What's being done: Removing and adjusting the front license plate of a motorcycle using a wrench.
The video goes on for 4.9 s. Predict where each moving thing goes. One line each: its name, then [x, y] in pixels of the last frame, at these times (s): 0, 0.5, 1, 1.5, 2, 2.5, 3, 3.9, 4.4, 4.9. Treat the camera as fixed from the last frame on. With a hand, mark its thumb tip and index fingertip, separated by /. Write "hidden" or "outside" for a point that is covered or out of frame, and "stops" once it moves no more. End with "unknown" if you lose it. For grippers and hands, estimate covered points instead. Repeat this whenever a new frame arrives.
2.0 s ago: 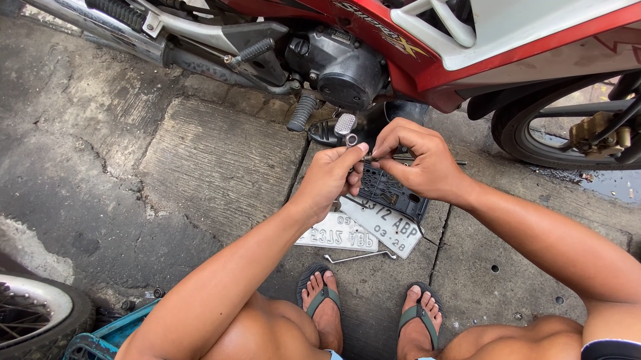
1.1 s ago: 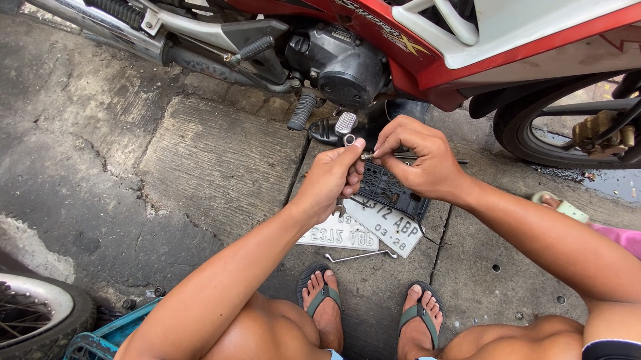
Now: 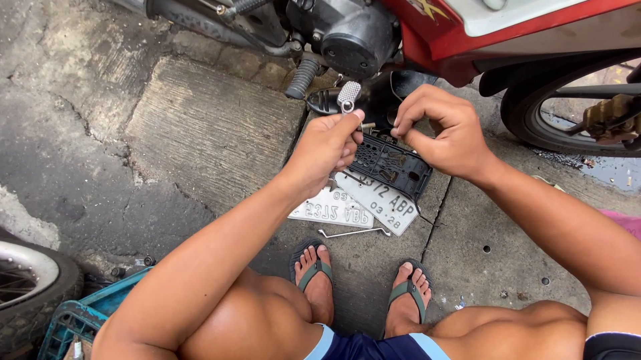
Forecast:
small silver combination wrench: [339, 146] [303, 148] [349, 195] [338, 217] [320, 237] [311, 216] [294, 211] [249, 199] [336, 241] [313, 221]
white license plate: [329, 207] [329, 207] [329, 207] [329, 207] [329, 207] [329, 207] [331, 210] [289, 187] [362, 214] [360, 198]
small metal bolt: [368, 126] [331, 136] hidden hidden hidden hidden hidden hidden hidden hidden
left hand: [360, 111]/[362, 139] [325, 127]/[325, 146] [364, 182]/[364, 186] [350, 208]/[351, 209] [330, 227]/[330, 225] [322, 215]/[322, 215] [303, 221]/[281, 215] [268, 211]/[259, 208] [349, 241]/[346, 253] [324, 224]/[318, 219]
right hand: [395, 126]/[400, 134] [392, 139]/[389, 143] [361, 190]/[369, 175] [386, 200]/[385, 201] [381, 232]/[386, 226] [386, 241]/[391, 235] [385, 234]/[389, 233] [382, 234]/[386, 233] [384, 192]/[379, 199] [392, 186]/[390, 190]

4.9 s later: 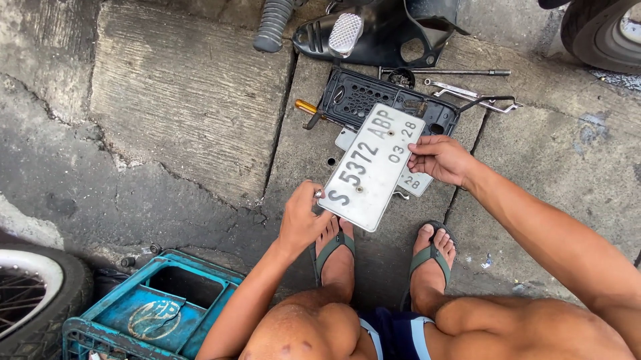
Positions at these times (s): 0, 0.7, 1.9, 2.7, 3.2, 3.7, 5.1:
small silver combination wrench: [317, 201] [284, 172] [267, 178] [259, 205] [249, 203] [211, 211] [228, 206]
white license plate: [371, 167] [354, 141] [342, 156] [332, 186] [321, 195] [277, 180] [297, 190]
small metal bolt: hidden hidden [380, 149] [364, 178] [354, 195] [303, 174] [327, 189]
left hand: [330, 203]/[322, 198] [302, 171]/[299, 160] [283, 174]/[283, 166] [276, 202]/[276, 194] [260, 198]/[262, 191] [218, 203]/[218, 193] [236, 202]/[239, 193]
right hand: [409, 145]/[406, 149] [396, 153]/[393, 153] [388, 152]/[385, 146] [375, 182]/[399, 172] [371, 190]/[370, 163] [347, 143]/[350, 139] [333, 183]/[326, 173]

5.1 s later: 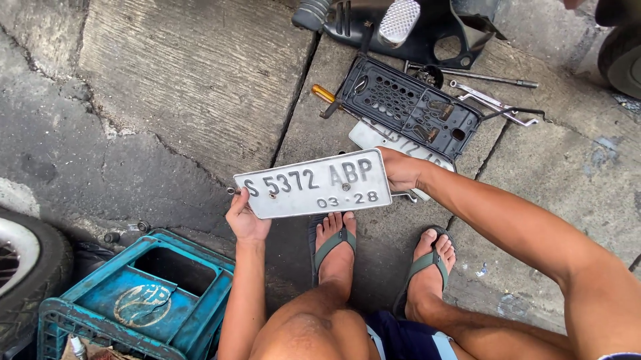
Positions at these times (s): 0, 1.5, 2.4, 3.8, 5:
small silver combination wrench: [236, 192] [241, 190] [241, 190] [247, 190] [330, 191]
white license plate: [314, 184] [319, 186] [318, 187] [325, 186] [387, 176]
small metal bolt: [346, 186] [350, 190] [351, 190] [359, 189] [410, 195]
left hand: [245, 189]/[249, 179] [251, 187]/[253, 181] [252, 187]/[254, 181] [257, 187]/[257, 184] [341, 184]/[339, 179]
right hand: [357, 182]/[348, 171] [407, 201]/[396, 192] [408, 203]/[396, 195] [374, 152]/[361, 156] [428, 187]/[432, 189]

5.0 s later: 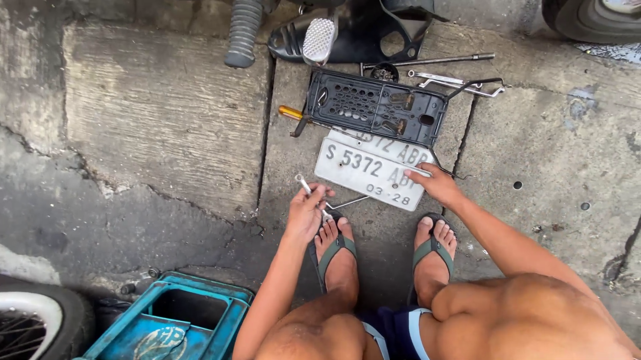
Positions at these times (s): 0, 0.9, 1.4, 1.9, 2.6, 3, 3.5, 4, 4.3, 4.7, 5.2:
small silver combination wrench: [314, 198] [355, 198] [361, 204] [361, 205] [365, 129] [360, 143] [357, 150] [350, 148] stops
small metal bolt: hidden [377, 200] [383, 208] [384, 206] [384, 178] [385, 156] [376, 157] [373, 154] stops
left hand: [322, 189]/[321, 185] [370, 201]/[371, 197] [380, 209]/[379, 203] [381, 209]/[379, 201] [380, 147]/[384, 145] [380, 157]/[382, 150] [377, 158]/[377, 152] [368, 156]/[369, 150] stops
right hand: [411, 173]/[416, 174] [381, 206]/[383, 204] [388, 213]/[387, 208] [390, 207]/[390, 211] [394, 160]/[396, 156] [392, 151]/[393, 164] [380, 157]/[381, 157] [377, 156]/[376, 152] [375, 155]/[373, 159] [376, 164]/[372, 158] [376, 152]/[375, 162]

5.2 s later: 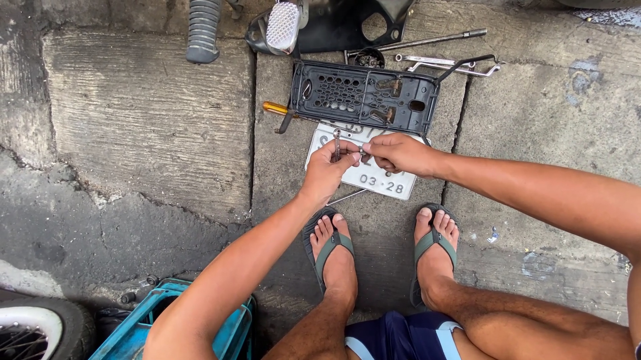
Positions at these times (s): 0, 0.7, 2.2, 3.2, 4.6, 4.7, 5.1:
left hand: [357, 157]/[357, 149] [358, 157]/[358, 149] [360, 164]/[360, 158] [358, 158]/[360, 161] [361, 160]/[359, 156] [359, 159]/[358, 160] [358, 156]/[359, 164]
right hand: [366, 148]/[366, 158] [366, 148]/[364, 161] [371, 169]/[366, 158] stops

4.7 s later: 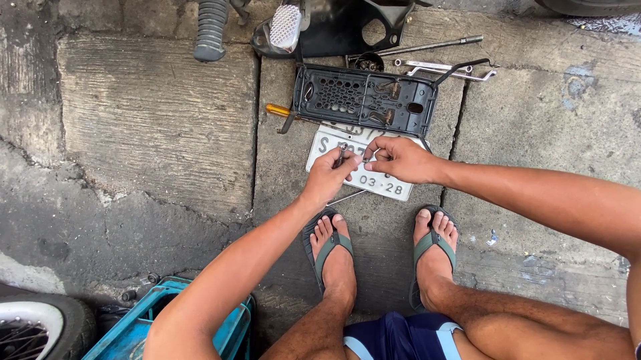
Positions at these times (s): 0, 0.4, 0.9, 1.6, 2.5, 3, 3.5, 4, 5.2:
small silver combination wrench: [340, 157] [340, 158] [340, 157] [342, 157] [294, 146] [308, 146] [310, 148] [309, 148] [310, 154]
small metal bolt: [364, 160] [362, 161] [363, 160] [364, 161] [380, 178] [395, 180] [371, 174] [339, 159] [341, 166]
left hand: [358, 157]/[357, 159] [357, 154]/[358, 162] [359, 156]/[359, 157] [358, 158]/[357, 165] [298, 153]/[299, 152] [308, 153]/[309, 152] [310, 154]/[314, 154] [311, 157]/[313, 161] [311, 166]/[321, 164]
right hand: [370, 167]/[366, 160] [369, 168]/[366, 161] [369, 168]/[366, 161] [370, 168]/[368, 162] [386, 183]/[388, 178] [402, 186]/[409, 186] [378, 178]/[382, 180] [343, 158]/[348, 161] [345, 166]/[354, 165]

